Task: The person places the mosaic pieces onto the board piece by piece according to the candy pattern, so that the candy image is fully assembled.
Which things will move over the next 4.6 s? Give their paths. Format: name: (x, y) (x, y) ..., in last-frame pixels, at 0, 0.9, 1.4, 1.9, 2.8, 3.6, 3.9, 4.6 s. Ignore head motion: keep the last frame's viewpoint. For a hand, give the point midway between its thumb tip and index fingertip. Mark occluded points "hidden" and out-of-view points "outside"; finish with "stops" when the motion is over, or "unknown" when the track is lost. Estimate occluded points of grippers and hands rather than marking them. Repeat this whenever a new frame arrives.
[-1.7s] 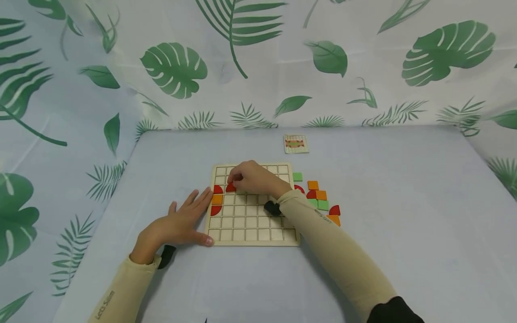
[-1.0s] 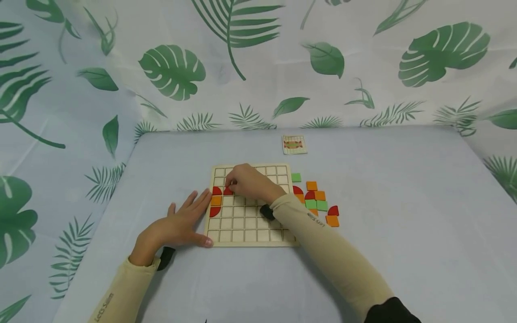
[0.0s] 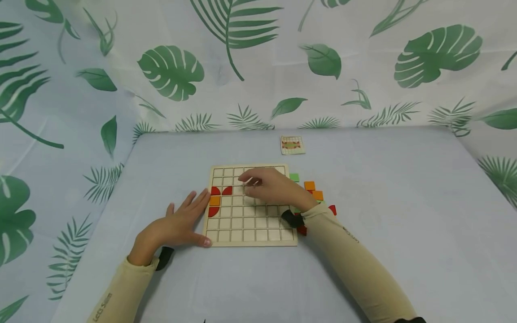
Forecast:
green square tile: (294, 178) (294, 178) (294, 177) (295, 173) (255, 187) (234, 195) (229, 196) (226, 200)
right hand: (252, 186) (299, 172) (304, 177) (304, 172) (262, 184) (243, 192) (239, 194) (238, 197)

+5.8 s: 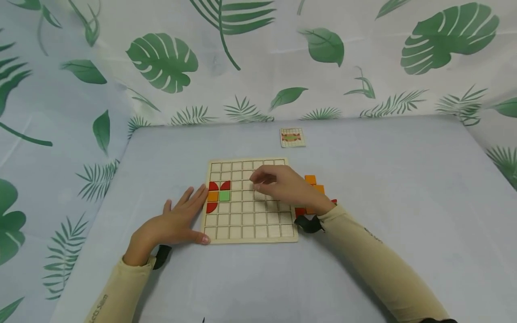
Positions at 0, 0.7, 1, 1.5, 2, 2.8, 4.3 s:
red quarter-circle tile: (334, 202) (334, 202) (334, 202) (334, 202) (334, 202) (332, 196) (317, 173)
right hand: (262, 185) (303, 177) (314, 179) (326, 185) (340, 197) (341, 196) (322, 174)

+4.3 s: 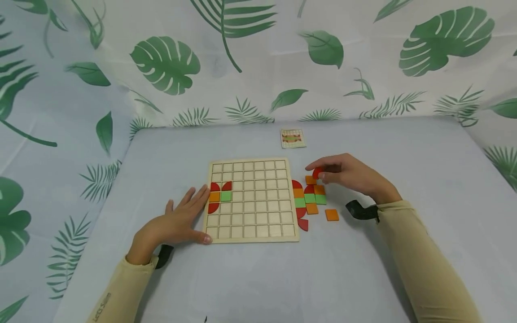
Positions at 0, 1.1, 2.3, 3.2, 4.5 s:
red quarter-circle tile: (317, 173) (257, 185) (225, 204) stops
right hand: (323, 174) (266, 183) (235, 202) (238, 203) (302, 172)

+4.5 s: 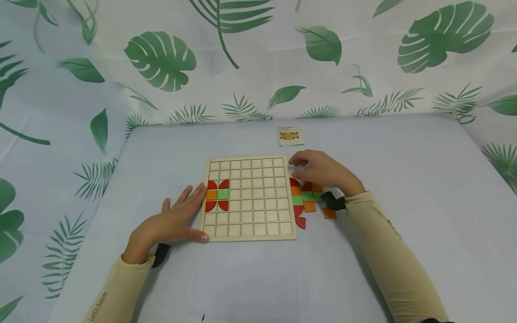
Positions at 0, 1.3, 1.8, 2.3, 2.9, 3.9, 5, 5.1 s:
orange square tile: hidden (310, 177) (303, 170) (279, 168) (256, 172) (236, 182) stops
right hand: (299, 170) (318, 177) (313, 169) (292, 166) (267, 169) (247, 178) stops

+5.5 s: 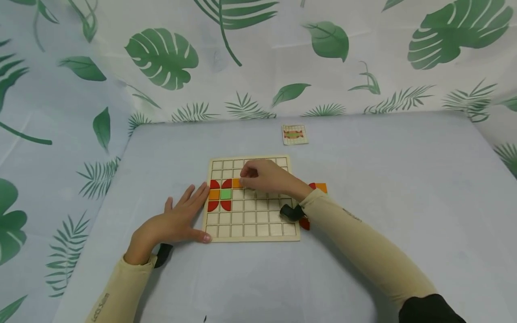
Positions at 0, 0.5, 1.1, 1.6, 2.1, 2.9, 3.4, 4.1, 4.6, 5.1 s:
green square tile: (324, 197) (324, 197) (324, 197) (324, 197) (322, 197) (329, 197) (325, 193) (302, 191) (284, 189) (266, 190)
right hand: (250, 181) (257, 190) (283, 186) (318, 180) (333, 194) (337, 198) (332, 192) (310, 191) (295, 187) (277, 188)

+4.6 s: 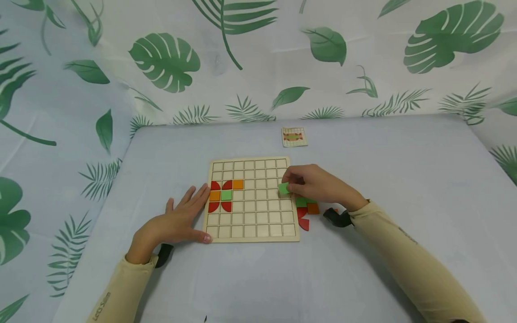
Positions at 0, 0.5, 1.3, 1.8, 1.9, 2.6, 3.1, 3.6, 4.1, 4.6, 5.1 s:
green square tile: (284, 189) (266, 190) (241, 193) (240, 194) stops
right hand: (295, 188) (277, 188) (253, 191) (251, 190) (251, 190) (249, 192) (248, 194) (252, 200) (263, 202) (294, 180) (318, 179)

